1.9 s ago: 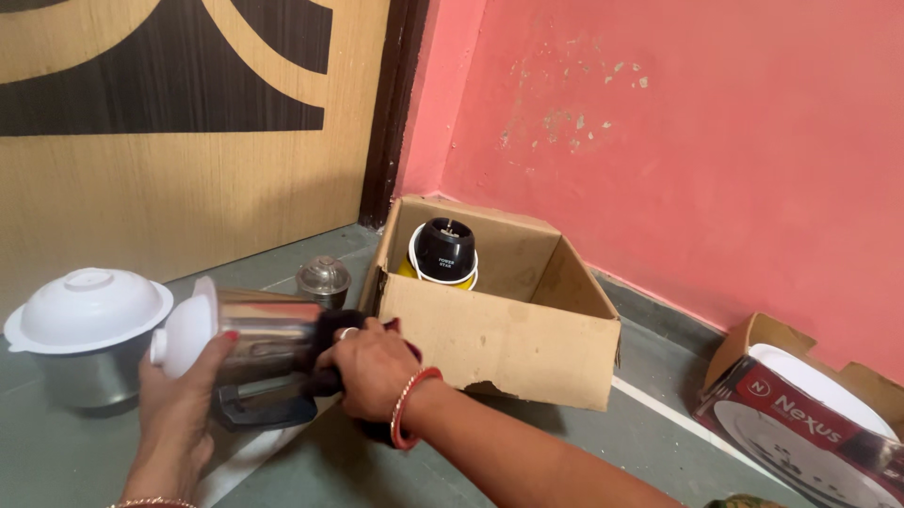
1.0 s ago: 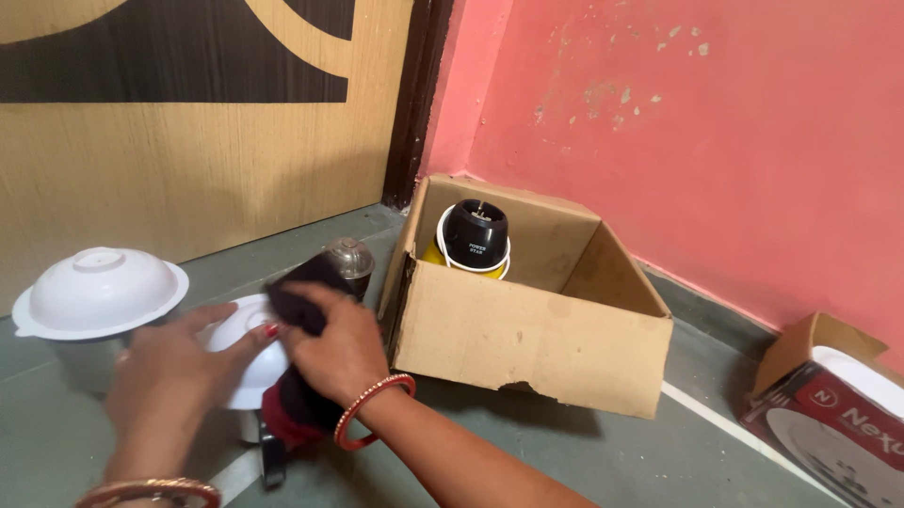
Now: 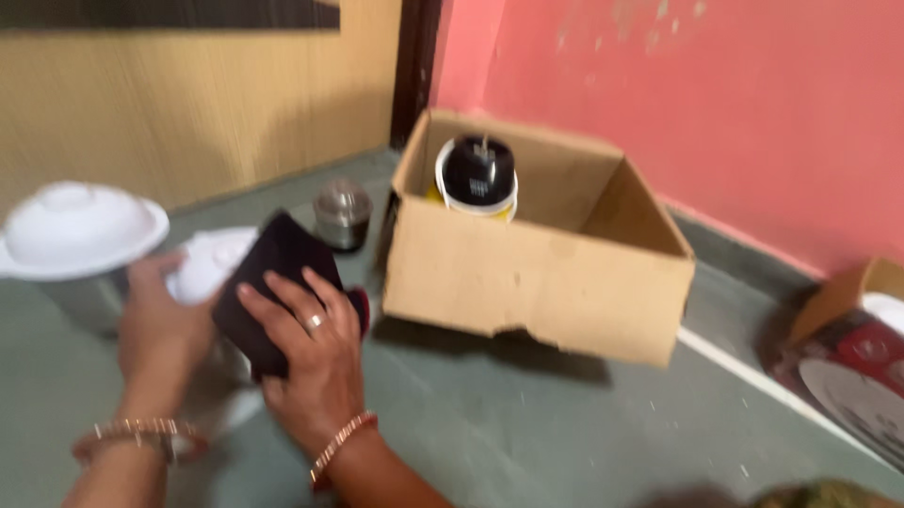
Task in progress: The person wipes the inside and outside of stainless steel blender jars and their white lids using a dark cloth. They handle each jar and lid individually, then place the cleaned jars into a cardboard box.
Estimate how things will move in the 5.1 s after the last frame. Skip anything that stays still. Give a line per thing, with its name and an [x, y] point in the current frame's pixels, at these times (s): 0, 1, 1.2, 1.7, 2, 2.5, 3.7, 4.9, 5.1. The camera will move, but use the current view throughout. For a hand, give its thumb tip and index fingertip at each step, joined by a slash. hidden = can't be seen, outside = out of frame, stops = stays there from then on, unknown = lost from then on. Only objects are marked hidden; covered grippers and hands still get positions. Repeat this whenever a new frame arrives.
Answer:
steel blender jar with white lid and black handle: [219, 310] [257, 323] [257, 314] [254, 306] [243, 298] [271, 116] [576, 26] [590, 192] [585, 202]
dark cloth with maroon edge: [282, 289] [297, 387] [319, 444] [339, 384] [339, 384] hidden hidden hidden hidden
left hand: [234, 269]/[167, 256] [255, 273]/[184, 251] [253, 272]/[180, 250] [216, 264]/[206, 286] [193, 252]/[198, 251] [78, 9]/[133, 53] outside [560, 164]/[569, 167] [559, 176]/[568, 176]
right hand: [268, 365]/[242, 293] [264, 437]/[245, 398] [285, 458]/[297, 414] [305, 327]/[324, 272] [288, 310]/[306, 295] [372, 67]/[417, 7] [713, 4]/outside [631, 202]/[629, 201] [625, 205]/[608, 189]

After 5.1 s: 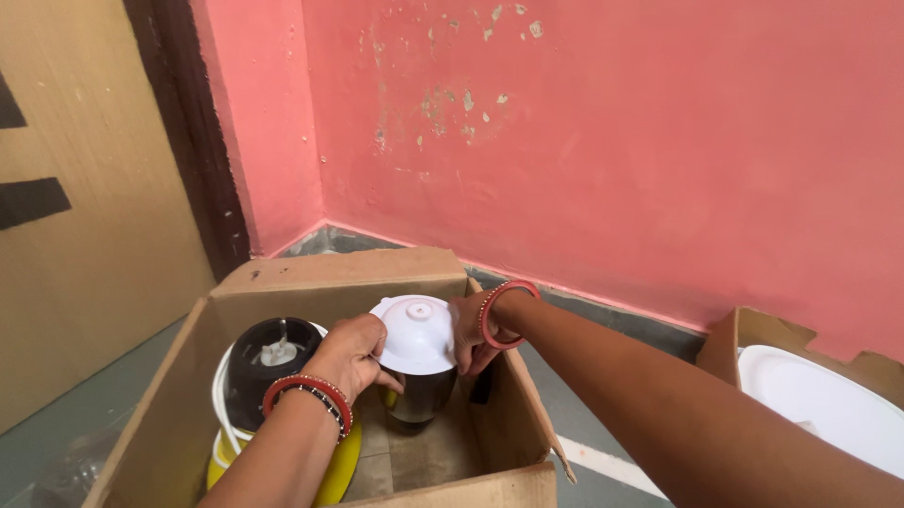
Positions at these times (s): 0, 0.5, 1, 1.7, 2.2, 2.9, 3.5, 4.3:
steel blender jar with white lid and black handle: [418, 367] [410, 364] [411, 367] [413, 370] [416, 371] [413, 368] [417, 376] [388, 384]
left hand: [379, 344]/[393, 335] [378, 357]/[388, 338] [384, 350]/[391, 345] [401, 376]/[384, 360] [416, 390]/[378, 337] [423, 391]/[368, 323] [429, 387]/[393, 329] [369, 348]/[370, 325]
right hand: [460, 368]/[446, 334] [404, 356]/[415, 325] [417, 363]/[427, 315] [419, 371]/[428, 326] [420, 372]/[435, 326] [417, 370]/[438, 336] [429, 377]/[413, 316] [381, 286]/[383, 282]

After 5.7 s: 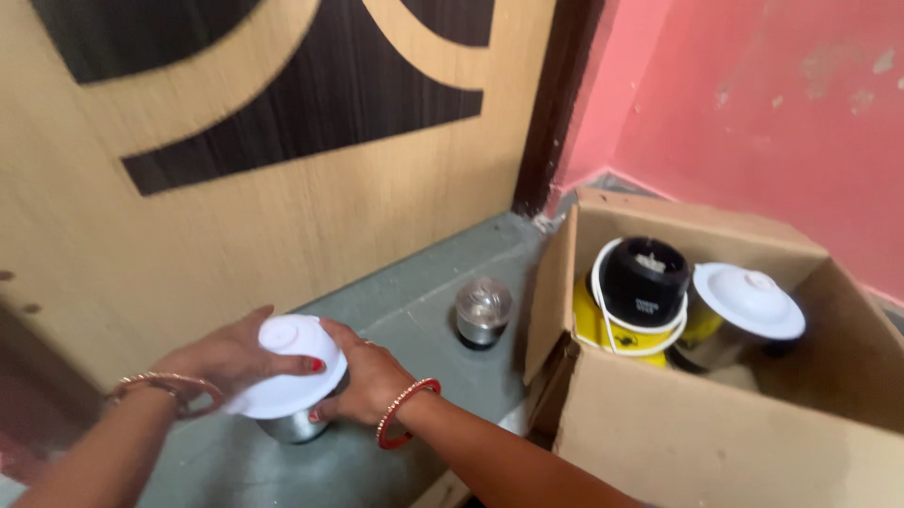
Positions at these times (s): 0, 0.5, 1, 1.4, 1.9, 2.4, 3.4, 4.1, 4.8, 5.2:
steel blender jar: [294, 418] [330, 476] outside outside outside outside outside outside stops
white domed jar lid: [290, 364] [319, 389] outside outside outside outside outside outside stops
left hand: [318, 373]/[268, 316] [369, 395]/[360, 352] outside/[616, 445] outside outside outside outside/[660, 483] outside outside outside
right hand: [316, 422]/[327, 323] [366, 466]/[377, 329] outside/[848, 465] outside outside outside outside outside outside outside

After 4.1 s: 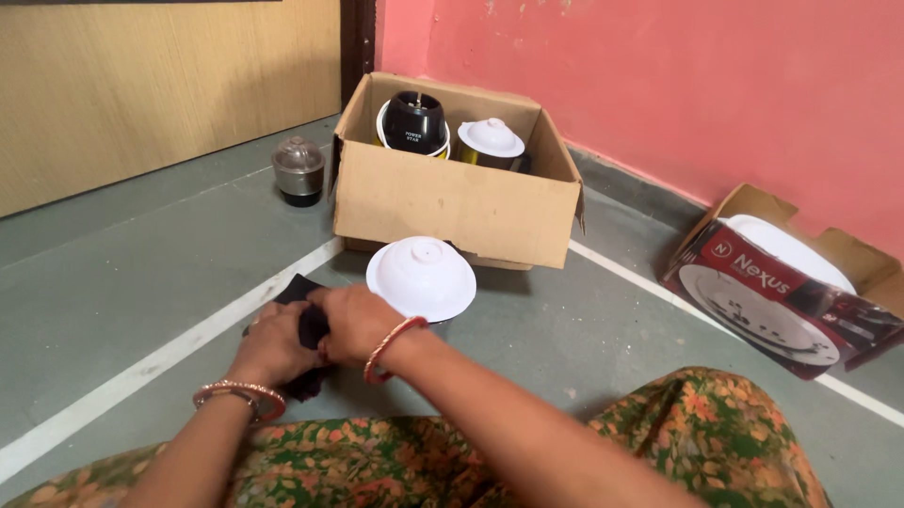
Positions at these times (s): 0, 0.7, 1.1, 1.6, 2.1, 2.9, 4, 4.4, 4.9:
steel blender jar: [428, 325] [428, 325] [428, 325] [428, 325] [428, 325] [428, 325] [428, 325] [430, 328] [413, 311]
white domed jar lid: [421, 278] [421, 278] [421, 278] [421, 278] [421, 278] [421, 278] [423, 274] [416, 284] [414, 246]
dark cloth with maroon edge: [304, 332] [269, 307] [311, 300] [358, 293] [426, 335] [542, 287] [478, 282] [500, 320] [483, 326]
left hand: [329, 359]/[304, 309] [242, 230]/[272, 247] [243, 205]/[260, 251] [328, 175]/[358, 218] [395, 181]/[409, 224] [423, 241]/[419, 236] [433, 235]/[428, 227] [453, 305]/[411, 231] [450, 271]/[402, 196]
right hand: [327, 351]/[316, 303] [311, 292]/[322, 246] [371, 187]/[360, 175] [418, 245]/[456, 193] [406, 263]/[406, 264] [527, 223]/[517, 228] [474, 274]/[475, 268] [507, 261]/[490, 271] [485, 256]/[470, 264]

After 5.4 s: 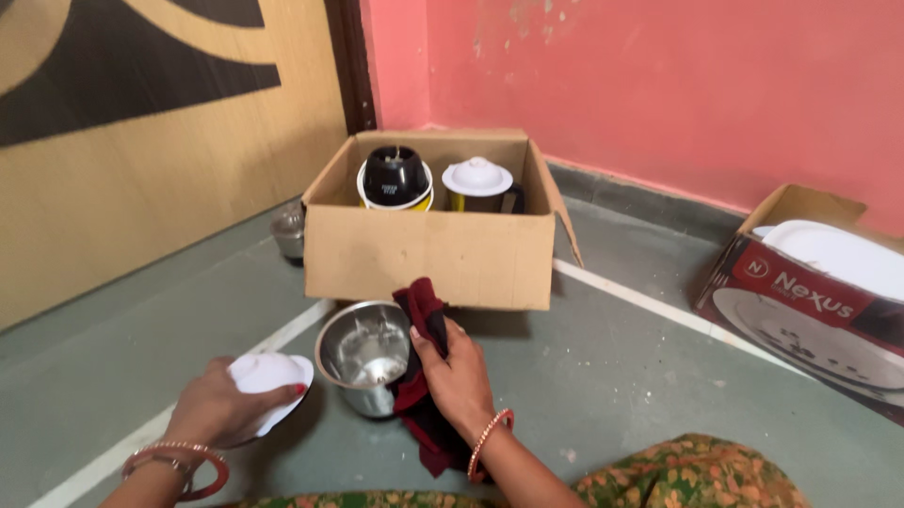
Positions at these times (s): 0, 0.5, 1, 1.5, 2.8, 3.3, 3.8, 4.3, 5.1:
steel blender jar: [369, 361] [353, 373] [318, 406] [311, 402] [146, 321] [190, 362] [198, 333] hidden hidden
white domed jar lid: [268, 387] [247, 465] stops
dark cloth with maroon edge: [428, 381] [408, 400] [376, 405] [352, 412] [159, 386] [191, 352] [213, 369] [209, 331] [283, 385]
left hand: [295, 393]/[223, 365] [364, 414]/[359, 374] [300, 340]/[306, 365] [268, 347]/[282, 359] [110, 304]/[150, 338] [138, 304]/[182, 322] [162, 317]/[207, 328] [215, 307]/[251, 309] [209, 274]/[259, 324]
right hand: [417, 333]/[421, 326] [392, 361]/[396, 329] [338, 402]/[351, 370] [297, 335]/[308, 332] [78, 380]/[161, 290] [166, 372]/[95, 289] [166, 342]/[216, 327] [225, 381]/[160, 268] [283, 376]/[262, 272]

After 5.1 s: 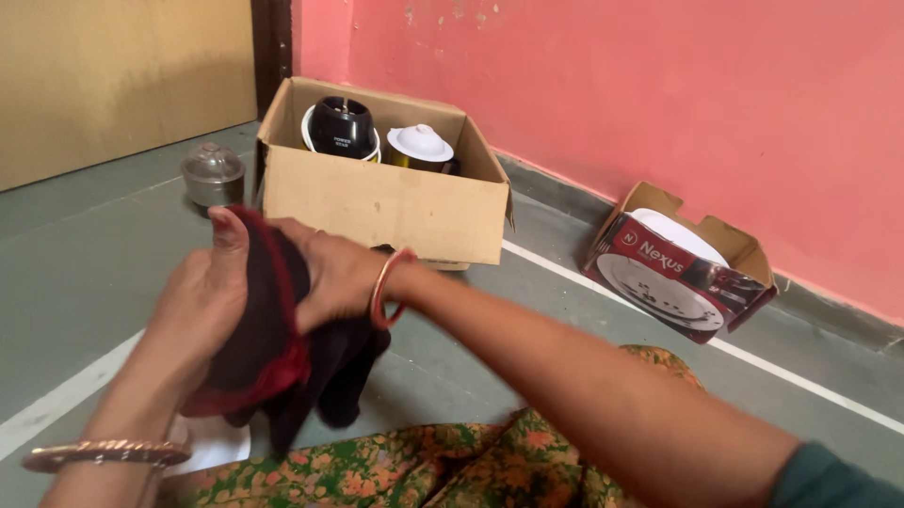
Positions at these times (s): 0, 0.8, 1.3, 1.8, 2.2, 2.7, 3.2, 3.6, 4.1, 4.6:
steel blender jar: hidden hidden hidden hidden hidden hidden hidden hidden [336, 315] [339, 276]
dark cloth with maroon edge: [290, 339] [312, 371] [314, 360] [319, 360] [304, 361] [319, 389] [321, 375] [338, 378] [358, 364] [377, 314]
left hand: [217, 222]/[239, 283] [300, 272]/[281, 328] [295, 280]/[278, 330] [282, 249]/[288, 285] [291, 274]/[274, 322] [283, 263]/[272, 303] [305, 294]/[289, 320] [258, 273]/[255, 322] [351, 258]/[328, 297] [335, 225]/[318, 271]
right hand: [297, 327]/[258, 227] [308, 381]/[321, 283] [279, 360]/[317, 286] [287, 396]/[295, 314] [301, 358]/[307, 292] [289, 392]/[293, 298] [291, 356]/[306, 296] [277, 407]/[295, 311] [356, 309]/[335, 282] [355, 309]/[371, 217]

